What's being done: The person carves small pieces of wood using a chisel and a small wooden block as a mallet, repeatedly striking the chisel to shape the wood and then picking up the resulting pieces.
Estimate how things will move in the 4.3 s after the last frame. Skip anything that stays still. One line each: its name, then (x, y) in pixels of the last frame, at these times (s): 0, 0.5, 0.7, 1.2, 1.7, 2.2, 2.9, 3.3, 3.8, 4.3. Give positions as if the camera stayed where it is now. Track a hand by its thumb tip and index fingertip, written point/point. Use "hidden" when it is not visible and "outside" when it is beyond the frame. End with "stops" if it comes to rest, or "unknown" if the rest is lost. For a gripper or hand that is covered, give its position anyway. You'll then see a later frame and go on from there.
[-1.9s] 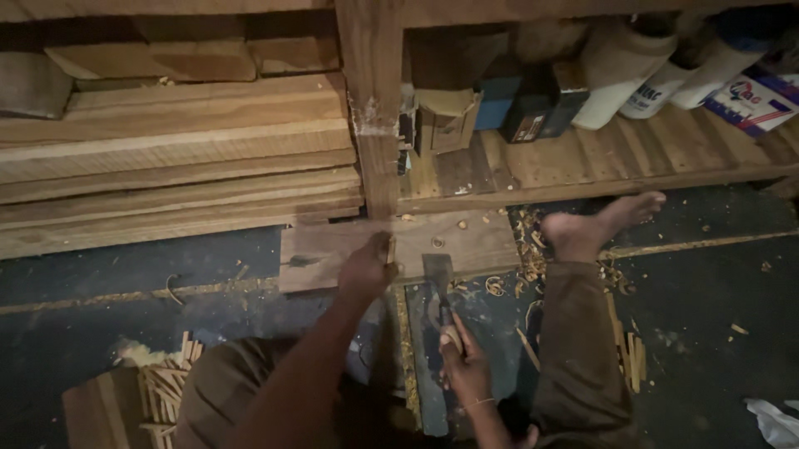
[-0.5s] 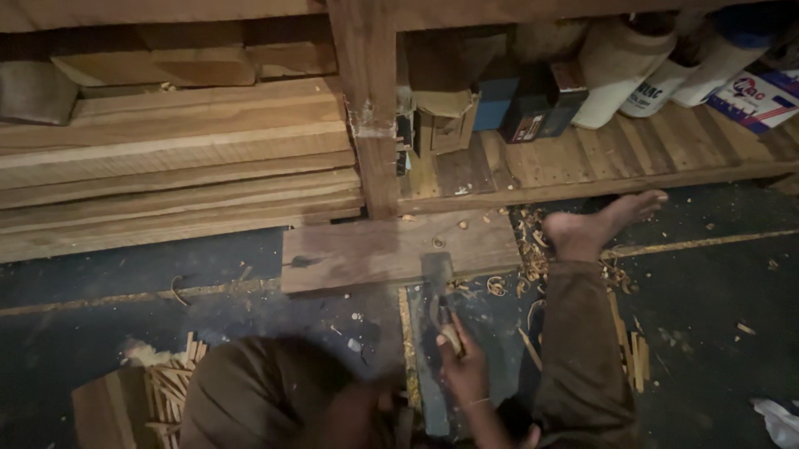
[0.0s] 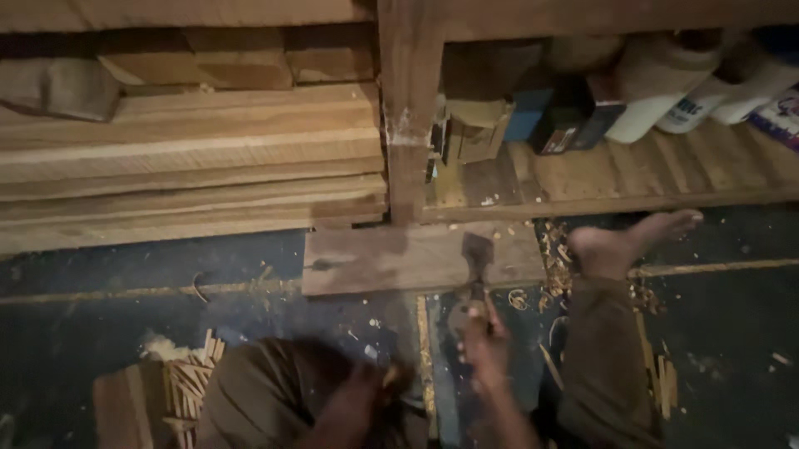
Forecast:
wide chisel with wooden handle: (478, 289) (454, 309) (455, 309) (454, 316) (424, 326) (421, 329) (418, 325) (416, 330) (419, 283) (426, 323)
thin wooden stick: (391, 373) (400, 235) (401, 232) (401, 242) stops
left hand: (385, 392)/(391, 373) (407, 245)/(393, 235) (411, 241)/(391, 232) (406, 243)/(383, 236) (408, 245)/(387, 243) (408, 246)/(389, 246) (412, 340)/(418, 311) (411, 338)/(418, 315) (410, 286)/(419, 270) (424, 341)/(424, 308)
right hand: (467, 314)/(478, 298) (451, 340)/(465, 319) (451, 339)/(465, 318) (451, 348)/(466, 325) (427, 361)/(438, 335) (420, 363)/(432, 335) (416, 372)/(428, 340) (416, 370)/(427, 340) (419, 316)/(427, 286) (439, 365)/(446, 339)

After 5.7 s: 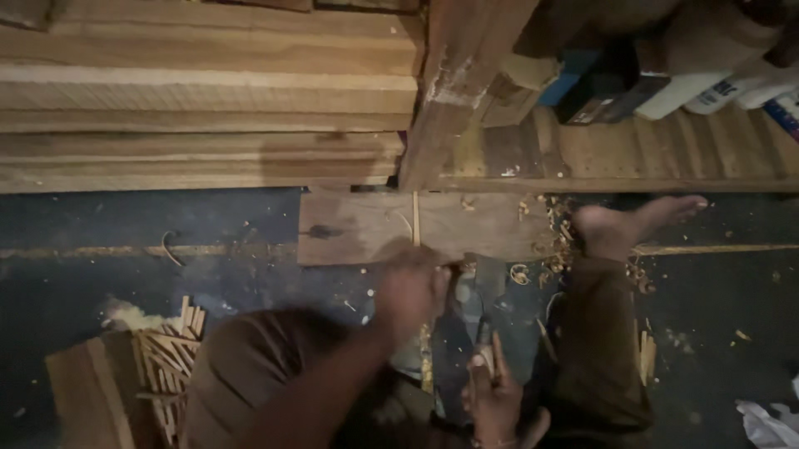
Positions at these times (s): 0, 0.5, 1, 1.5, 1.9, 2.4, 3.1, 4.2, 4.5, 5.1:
wide chisel with wooden handle: (486, 322) (467, 308) (463, 304) (463, 306) (451, 305) (434, 305) (425, 278) (476, 301) (473, 310) (389, 273)
thin wooden stick: (416, 220) (416, 220) (421, 210) (416, 214) (419, 218) (418, 218) (417, 217) (467, 234) (463, 258) (401, 276)
left hand: (441, 281)/(440, 260) (380, 239)/(385, 220) (424, 228)/(409, 213) (415, 222)/(401, 210) (418, 222)/(393, 209) (417, 221)/(395, 211) (425, 291)/(429, 265) (451, 251)/(447, 238) (453, 291)/(452, 270) (393, 292)/(386, 286)
right hand: (476, 354)/(494, 333) (461, 343)/(476, 321) (458, 338)/(474, 316) (457, 338)/(470, 315) (451, 341)/(464, 318) (435, 342)/(446, 315) (423, 314)/(434, 286) (475, 337)/(486, 313) (476, 343)/(487, 318) (402, 295)/(397, 284)

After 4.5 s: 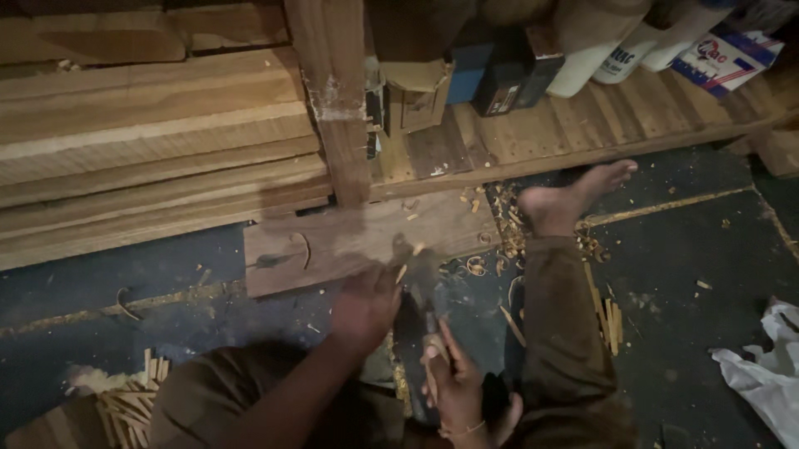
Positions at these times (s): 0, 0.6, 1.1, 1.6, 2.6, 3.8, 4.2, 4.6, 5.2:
wide chisel with wooden handle: (428, 314) (341, 294) (361, 270) (408, 296) (382, 314) (366, 260) (423, 292) (423, 300) (409, 306)
thin wooden stick: (406, 266) (341, 296) (311, 273) (345, 228) (356, 231) hidden (355, 223) (361, 246) (343, 285)
left hand: (400, 300)/(396, 279) (334, 313)/(328, 309) (305, 294)/(293, 287) (347, 242)/(338, 241) (356, 238)/(338, 233) (371, 260)/(367, 240) (363, 234)/(342, 217) (368, 265)/(362, 230) (319, 252)/(323, 251)
right hand: (435, 347)/(445, 320) (357, 314)/(352, 304) (355, 306)/(365, 286) (408, 333)/(420, 307) (388, 351)/(398, 322) (370, 293)/(380, 263) (419, 329)/(436, 304) (422, 334)/(435, 306) (411, 342)/(424, 312)

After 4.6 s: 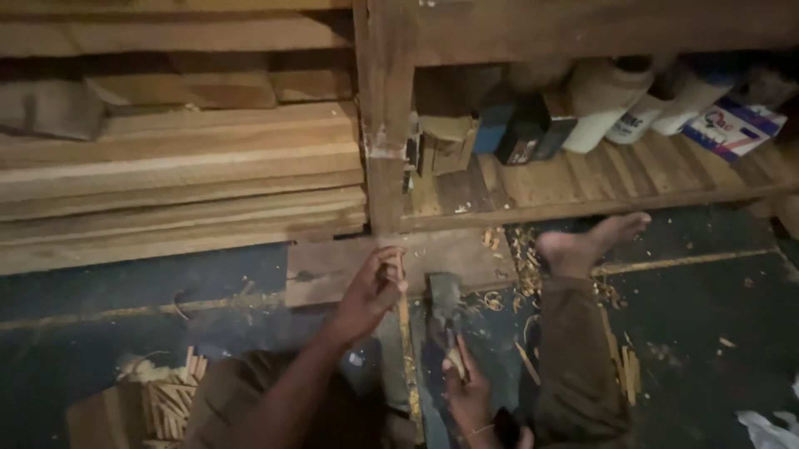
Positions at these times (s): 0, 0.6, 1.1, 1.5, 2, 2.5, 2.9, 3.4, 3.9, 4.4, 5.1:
wide chisel with wooden handle: (449, 329) (436, 333) (436, 326) (435, 329) (419, 336) (412, 307) (411, 282) (419, 328) (412, 291) (433, 294) (441, 314)
thin wooden stick: (399, 268) (380, 303) (377, 261) (398, 253) (402, 257) (401, 250) (401, 250) (401, 250) (401, 250) (412, 250) (399, 248)
left hand: (404, 285)/(401, 255) (362, 271)/(365, 271) (365, 282)/(362, 282) (394, 269)/(380, 270) (403, 258)/(376, 247) (414, 315)/(411, 294) (412, 289)/(411, 268) (420, 339)/(417, 309) (414, 295)/(410, 272) (410, 268)/(397, 248) (397, 260)/(386, 254)
right hand: (447, 360)/(461, 337) (436, 367)/(449, 341) (434, 360)/(446, 335) (433, 363)/(445, 339) (420, 371)/(431, 348) (412, 339)/(421, 311) (409, 312)/(420, 284) (421, 365)/(431, 340) (416, 321)/(423, 295) (433, 327)/(443, 305) (440, 349)/(452, 325)

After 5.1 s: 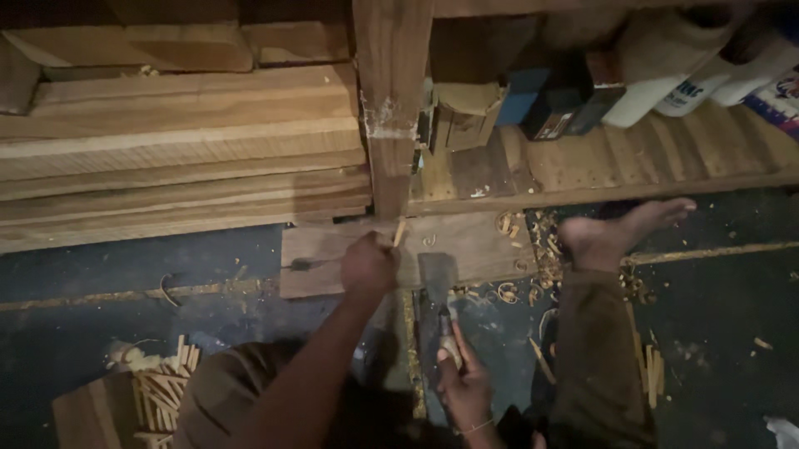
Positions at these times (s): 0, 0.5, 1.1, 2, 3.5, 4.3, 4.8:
wide chisel with wooden handle: (443, 312) (431, 317) (409, 324) (407, 284) (454, 311) (447, 324) (454, 334)
thin wooden stick: (398, 236) (394, 240) (395, 238) (395, 229) (404, 365) hidden hidden
small bunch of wooden sticks: (650, 370) (650, 370) (650, 370) (650, 370) (650, 370) (650, 370) (628, 355)
left hand: (395, 250)/(383, 243) (394, 253)/(377, 245) (405, 267)/(385, 255) (412, 291)/(411, 265) (391, 354)/(409, 316) (179, 363)/(170, 352) (569, 242)/(614, 264)
right hand: (440, 352)/(454, 324) (430, 356)/(444, 326) (407, 360)/(422, 334) (405, 320)/(419, 291) (446, 352)/(465, 317) (430, 373)/(444, 342) (635, 383)/(657, 358)

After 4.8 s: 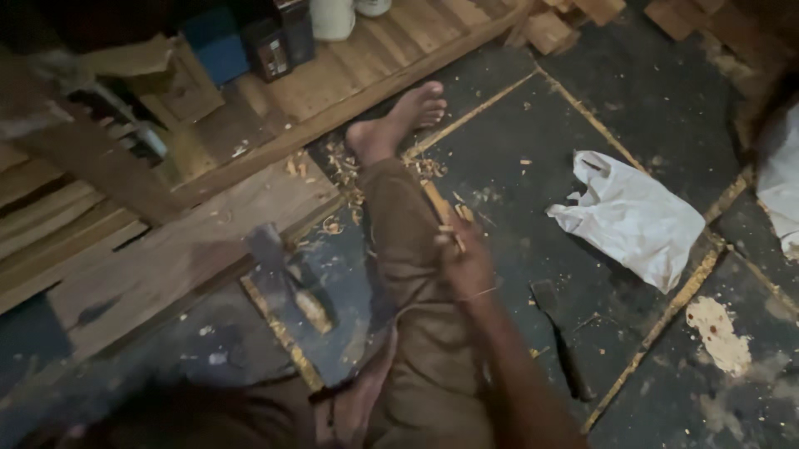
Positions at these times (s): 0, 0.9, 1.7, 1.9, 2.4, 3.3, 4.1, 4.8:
wide chisel with wooden handle: (292, 277) (292, 277) (292, 277) (292, 277) (292, 277) (292, 277) (293, 272) (261, 299)
thin wooden stick: hidden hidden hidden hidden (481, 250) (259, 355) (181, 219) (189, 227)
small bunch of wooden sticks: (447, 218) (485, 234) (481, 233) (477, 249) (496, 229) stops
left hand: (354, 144)/(399, 148) (401, 89)/(407, 73) (366, 106)/(416, 96) (379, 103)/(441, 105) (397, 196)/(380, 181) (266, 345)/(274, 347) (182, 223)/(168, 223) (193, 229)/(173, 236)
right hand: (441, 235)/(450, 208) (445, 244)/(435, 217) (474, 262)/(480, 240) (494, 219)/(506, 207) (485, 285)/(477, 276) (338, 306)/(321, 314) (299, 309)/(307, 274) (275, 330)/(280, 297)

